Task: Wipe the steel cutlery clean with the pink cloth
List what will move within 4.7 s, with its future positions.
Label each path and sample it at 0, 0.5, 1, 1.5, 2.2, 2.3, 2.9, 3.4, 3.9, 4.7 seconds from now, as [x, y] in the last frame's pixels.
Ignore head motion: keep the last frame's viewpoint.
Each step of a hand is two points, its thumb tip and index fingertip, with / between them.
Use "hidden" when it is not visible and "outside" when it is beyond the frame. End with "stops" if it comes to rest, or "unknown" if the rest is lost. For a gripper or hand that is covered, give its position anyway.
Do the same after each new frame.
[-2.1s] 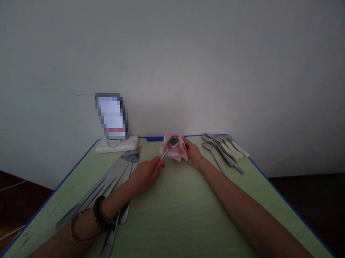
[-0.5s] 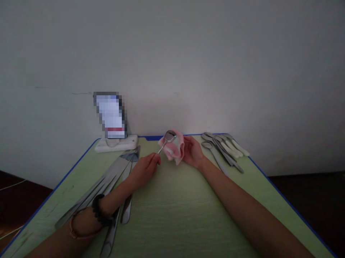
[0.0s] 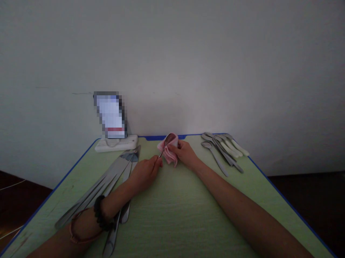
pink and white cloth: [170, 149] [174, 145] [173, 145] [172, 144] [171, 146] [171, 146] [171, 146] [174, 143] [174, 149] [171, 147]
right hand: [168, 146]/[168, 147] [174, 139]/[173, 141] [178, 133]/[172, 138] [167, 151]/[170, 136] [172, 143]/[169, 139] [172, 144]/[170, 141] [172, 145]/[171, 143] [177, 139]/[171, 133] [184, 129]/[168, 140] [171, 141]/[169, 141]

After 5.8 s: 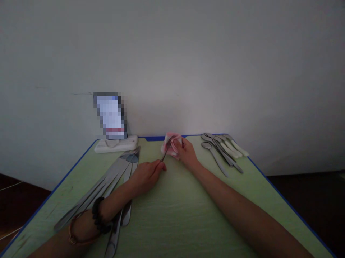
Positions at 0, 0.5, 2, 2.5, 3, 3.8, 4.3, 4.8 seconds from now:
steel spoon: [164, 156] [165, 151] [175, 156] [174, 155] [174, 155] [172, 154] [172, 154] [169, 151]
left hand: [162, 163]/[164, 170] [162, 157]/[163, 153] [170, 180]/[181, 170] [168, 176]/[179, 169] [168, 176]/[179, 170] [168, 176]/[179, 170] [164, 168]/[173, 163] [160, 161]/[165, 151]
right hand: [173, 140]/[172, 143] [179, 136]/[176, 139] [180, 137]/[177, 135] [179, 141]/[176, 138] unknown

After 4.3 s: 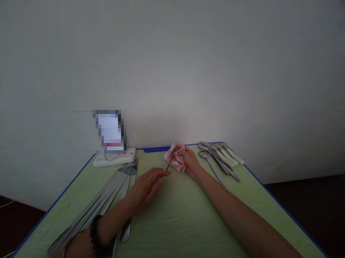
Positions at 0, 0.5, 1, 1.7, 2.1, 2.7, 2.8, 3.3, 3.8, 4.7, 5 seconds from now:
left hand: [161, 180]/[169, 175] [157, 174]/[162, 163] [155, 173]/[164, 163] [167, 187]/[173, 166] [168, 191]/[174, 169] [166, 189]/[178, 179] [166, 187]/[176, 176] [167, 188]/[177, 177] [167, 191]/[177, 177] [166, 189]/[175, 175] [166, 189]/[175, 175]
right hand: [178, 153]/[175, 144] [176, 151]/[173, 146] [178, 155]/[175, 151] [176, 145]/[174, 148] [174, 150]/[173, 148] [173, 149]/[170, 152] [174, 147]/[169, 151] [179, 143]/[174, 145] [180, 142]/[173, 144] [172, 157]/[170, 145] [176, 149]/[173, 145]

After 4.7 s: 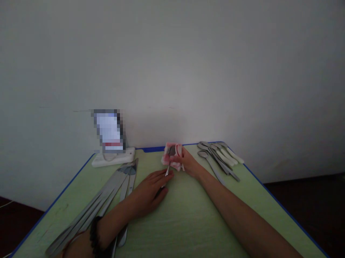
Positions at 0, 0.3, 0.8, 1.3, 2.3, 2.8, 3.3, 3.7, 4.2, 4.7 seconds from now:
steel spoon: [168, 168] [169, 166] [168, 166] [165, 167] [164, 169] [164, 169] [161, 164] [162, 165] [161, 169] [161, 170]
pink and white cloth: [172, 156] [175, 154] [175, 154] [174, 159] [172, 160] [172, 159] [171, 157] [170, 158] [168, 161] [169, 162]
left hand: [166, 189]/[174, 175] [165, 189]/[174, 175] [165, 187]/[173, 173] [161, 181]/[169, 176] [160, 177]/[165, 166] [160, 178]/[165, 165] [158, 172]/[161, 162] [158, 172]/[161, 164] [158, 175]/[161, 166] [159, 175]/[162, 165]
right hand: [171, 157]/[169, 145] [176, 149]/[172, 144] [180, 145]/[176, 147] [177, 148]/[171, 146] [175, 145]/[173, 150] [175, 145]/[173, 149] [182, 141]/[169, 146] [174, 147]/[168, 151] [167, 156]/[166, 155] [168, 155]/[167, 153]

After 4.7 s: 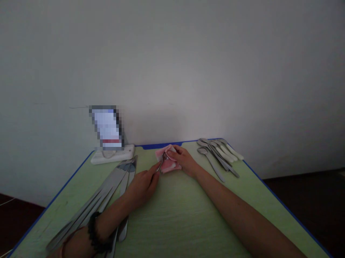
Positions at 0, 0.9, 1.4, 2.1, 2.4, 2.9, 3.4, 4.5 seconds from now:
left hand: [158, 172]/[161, 162] [160, 179]/[164, 161] [160, 179]/[164, 163] [161, 178]/[165, 163] [161, 179]/[164, 163] [161, 179]/[164, 163] [161, 179]/[164, 164] [157, 168]/[159, 167]
right hand: [167, 152]/[167, 150] [168, 150]/[167, 148] [171, 144]/[168, 148] [170, 150]/[168, 150] [169, 152]/[168, 150] [169, 149]/[167, 150] [169, 148]/[168, 150] [176, 144]/[171, 146]

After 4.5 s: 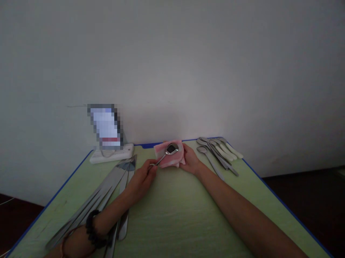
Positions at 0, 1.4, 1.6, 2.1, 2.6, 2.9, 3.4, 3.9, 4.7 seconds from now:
left hand: [157, 167]/[159, 165] [160, 171]/[161, 176] stops
right hand: [176, 143]/[170, 145] [167, 149]/[165, 147] unknown

